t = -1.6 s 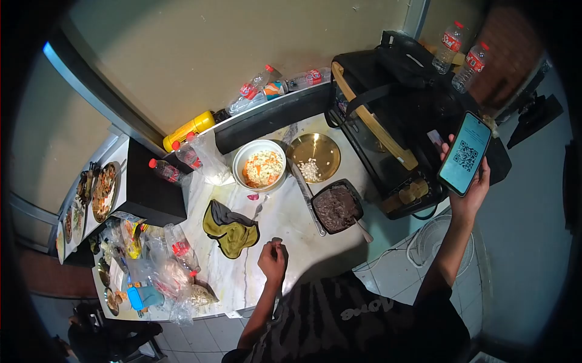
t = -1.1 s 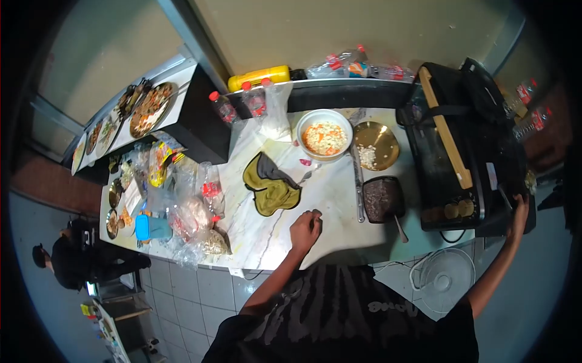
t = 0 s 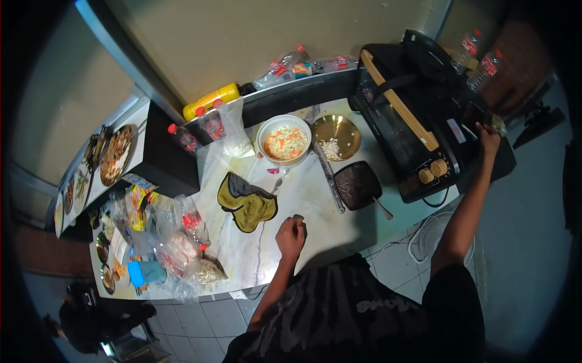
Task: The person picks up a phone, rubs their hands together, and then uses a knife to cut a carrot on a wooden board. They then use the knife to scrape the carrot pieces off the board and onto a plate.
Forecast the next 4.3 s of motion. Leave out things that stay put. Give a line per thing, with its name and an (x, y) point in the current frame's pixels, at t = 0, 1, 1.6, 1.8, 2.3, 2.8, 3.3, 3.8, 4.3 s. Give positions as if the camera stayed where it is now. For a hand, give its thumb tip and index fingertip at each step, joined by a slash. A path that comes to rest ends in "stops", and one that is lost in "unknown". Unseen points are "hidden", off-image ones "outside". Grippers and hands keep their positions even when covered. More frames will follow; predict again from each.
green and grey cloth: (246, 201) (246, 201) (246, 201) (246, 201) (246, 201) (244, 197) (238, 194) (216, 180) (216, 180)
left hand: (299, 221)/(299, 219) (298, 221)/(299, 219) (299, 222)/(299, 220) (298, 225)/(299, 223) (299, 229)/(298, 225) (261, 217)/(250, 204) (228, 211)/(231, 212) (257, 207)/(235, 198) (305, 247)/(297, 237)
right hand: (476, 120)/(483, 123) (471, 127)/(479, 134) (465, 121)/(472, 124) (465, 120)/(470, 125) (455, 96)/(453, 82) (367, 129)/(369, 120) (285, 240)/(279, 224) (302, 256)/(298, 243) (331, 269)/(323, 261)

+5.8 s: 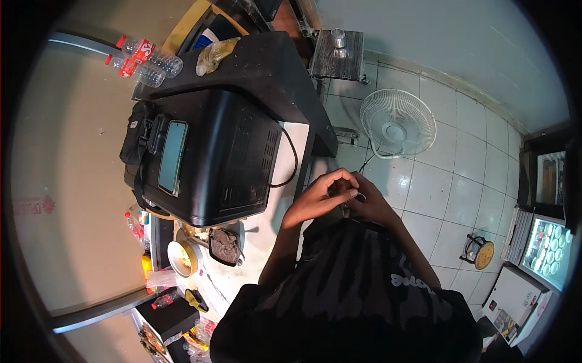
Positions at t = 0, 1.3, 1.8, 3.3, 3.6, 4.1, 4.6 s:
left hand: (354, 192)/(355, 187) (341, 190)/(351, 190) (323, 183)/(347, 182) (299, 162)/(325, 172) (305, 165)/(337, 179) (301, 171)/(330, 184) (344, 181)/(362, 200)
right hand: (342, 198)/(342, 182) (323, 197)/(325, 196) (334, 202)/(330, 201) (318, 190)/(312, 186) (326, 181)/(318, 187) (312, 183)/(308, 189) (352, 202)/(346, 203)

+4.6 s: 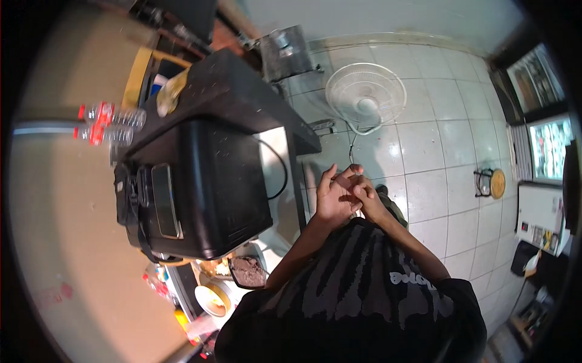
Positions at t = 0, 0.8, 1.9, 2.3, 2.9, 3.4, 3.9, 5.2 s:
left hand: (334, 162)/(358, 173) (523, 257)/(515, 270) outside outside outside outside outside outside
right hand: (350, 180)/(346, 184) (512, 253)/(509, 248) outside outside outside outside outside outside

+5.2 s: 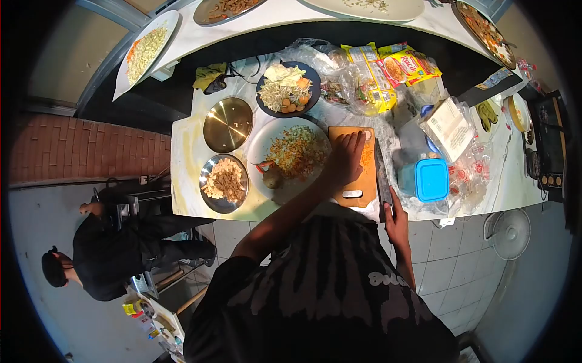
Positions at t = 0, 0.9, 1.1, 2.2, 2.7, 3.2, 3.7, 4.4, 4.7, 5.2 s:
kitchen knife: (383, 181) (382, 184) (378, 178) (333, 182) (385, 173) (385, 184) (391, 180) (380, 179) (372, 183) (366, 180)
chopped carrot pieces: (366, 156) (366, 156) (367, 160) (304, 160) (361, 163) stops
left hand: (357, 162)/(363, 133) (358, 154)/(367, 135) (362, 157)/(370, 143) (323, 181)/(305, 150) (357, 176)/(348, 143) (370, 188)/(368, 157) (381, 181)/(382, 155) (351, 183)/(346, 155) (349, 179)/(351, 157) (356, 172)/(359, 157)
right hand: (387, 201)/(391, 184) (386, 201)/(392, 184) (381, 200)/(386, 182) (346, 193)/(341, 177) (389, 196)/(393, 179) (388, 208)/(394, 192) (392, 204)/(397, 188) (386, 206)/(389, 189) (379, 207)/(382, 190) (371, 204)/(374, 187)

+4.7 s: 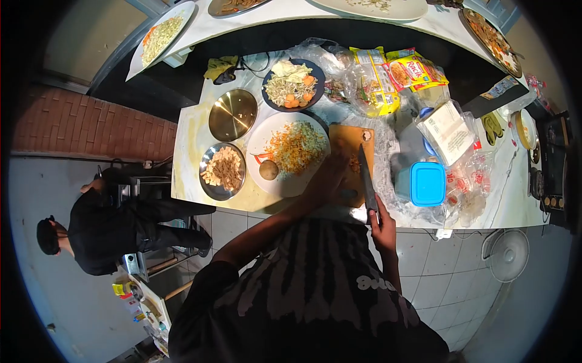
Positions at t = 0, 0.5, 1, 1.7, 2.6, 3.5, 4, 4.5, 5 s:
kitchen knife: (367, 183) (362, 180) (356, 178) (315, 172) (362, 178) (348, 191) (369, 198) (381, 187) (366, 175)
chopped carrot pieces: (354, 164) (357, 164) (347, 160) (277, 164) (272, 121) stops
left hand: (345, 177)/(348, 155) (352, 171)/(356, 156) (341, 167)/(344, 154) (299, 170)/(281, 141) (342, 145)/(347, 138) (343, 122)/(348, 120) (352, 138)/(360, 134) (348, 136)/(356, 130) (342, 139)/(352, 131)
right hand: (372, 209)/(377, 192) (365, 204)/(370, 188) (362, 203)/(364, 186) (330, 190)/(327, 171) (367, 212)/(374, 205) (352, 224)/(358, 208) (363, 227)/(373, 214) (364, 207)/(372, 217) (357, 195)/(365, 203)

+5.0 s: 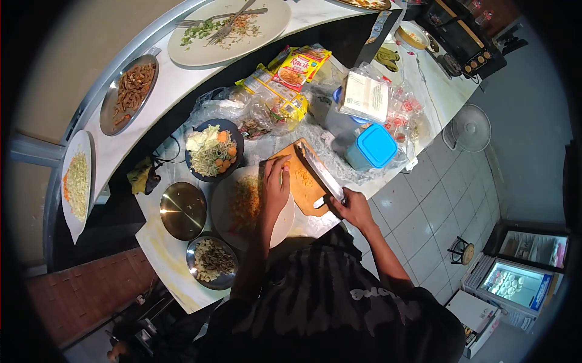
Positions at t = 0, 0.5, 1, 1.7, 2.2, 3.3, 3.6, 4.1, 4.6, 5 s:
kitchen knife: (325, 176) (296, 207) (292, 190) (315, 139) (307, 145) (298, 157) (298, 157) (300, 159) (298, 156) (297, 151)
left hand: (287, 166)/(290, 154) (272, 211)/(260, 187) (285, 205)/(271, 175) (285, 175)/(279, 151) (294, 169)/(291, 151) (279, 175)/(268, 164) (281, 176)/(271, 159) (302, 181)/(290, 163) (303, 182)/(298, 161) (299, 182)/(299, 163)
right hand: (330, 196)/(340, 197) (314, 225)/(317, 214) (308, 209)/(310, 192) (328, 165)/(331, 158) (327, 164)/(323, 152) (324, 166)/(321, 163) (323, 166)/(320, 162) (328, 165)/(320, 159) (327, 163)/(320, 156) (325, 160)/(320, 153)

